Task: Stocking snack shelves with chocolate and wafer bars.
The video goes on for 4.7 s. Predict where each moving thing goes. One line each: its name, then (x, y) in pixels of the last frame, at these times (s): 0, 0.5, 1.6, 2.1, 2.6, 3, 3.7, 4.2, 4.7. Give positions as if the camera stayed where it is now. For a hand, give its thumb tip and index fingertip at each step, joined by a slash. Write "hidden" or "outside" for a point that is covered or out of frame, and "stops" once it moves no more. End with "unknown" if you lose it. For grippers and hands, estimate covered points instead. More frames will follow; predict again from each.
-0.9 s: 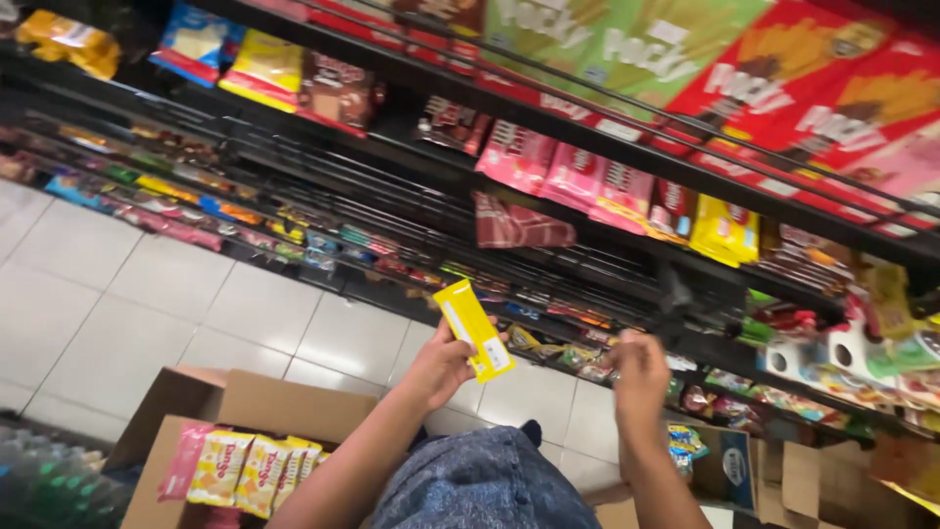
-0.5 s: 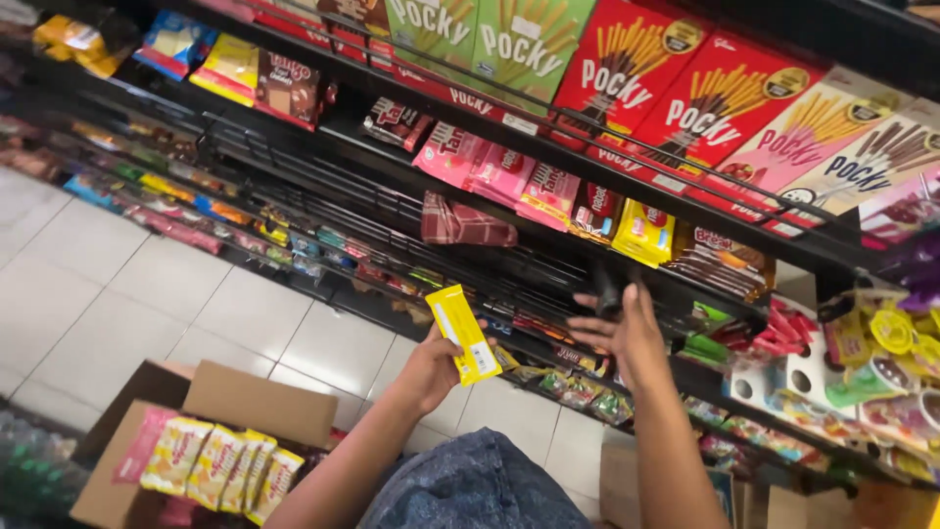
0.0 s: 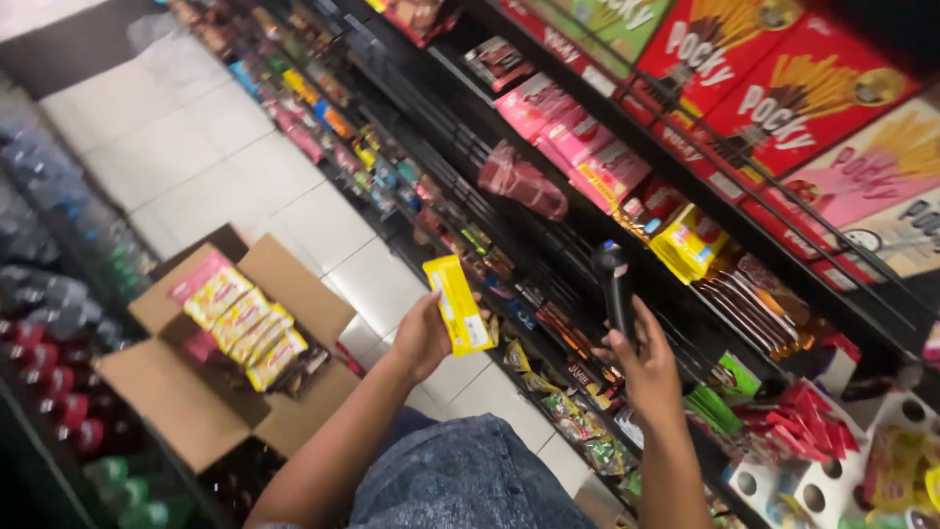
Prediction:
yellow wafer packet: (457, 304) (441, 287) (444, 247) (467, 259) (477, 263) (484, 282) (582, 374) (614, 270) (693, 227)
black barcode scanner: (617, 288) (532, 370) (487, 333) (621, 280) (630, 282) (672, 312) stops
left hand: (441, 293)/(469, 286) (441, 286)/(454, 262) (443, 227)/(465, 248) (461, 240)/(490, 250) (469, 272)/(488, 248) (475, 286)/(496, 271) (527, 336)/(558, 303) (577, 314)/(588, 252) (682, 221)/(698, 177)
right hand: (614, 333)/(630, 302) (516, 416)/(525, 365) (480, 376)/(502, 330) (604, 304)/(632, 277) (634, 278)/(628, 270) (610, 350)/(649, 348) (631, 382)/(631, 375) (675, 371)/(670, 348) (651, 382)/(646, 364)

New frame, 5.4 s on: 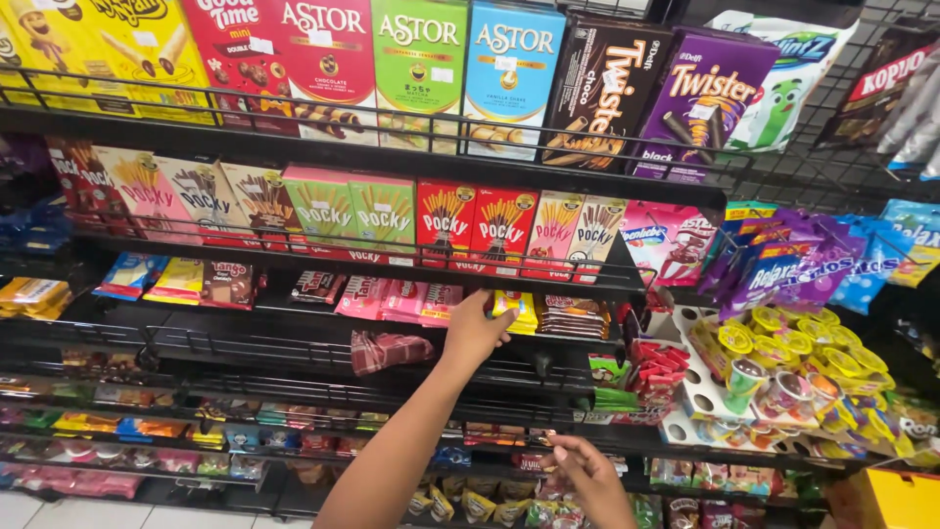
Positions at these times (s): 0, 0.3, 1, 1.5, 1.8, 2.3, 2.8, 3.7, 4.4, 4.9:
left hand: (517, 311)/(506, 300) (518, 311)/(505, 300) (530, 323)/(504, 294) (529, 325)/(503, 294) (531, 326)/(507, 295) (536, 326)/(514, 295) (532, 321)/(507, 290) (435, 457)/(417, 440) outside outside
right hand: (561, 452)/(550, 442) (563, 453)/(554, 446) (565, 445)/(554, 438) (536, 378)/(551, 339) (528, 369)/(547, 326) (530, 370)/(548, 330) (542, 369)/(558, 331) (521, 411)/(509, 402) outside outside

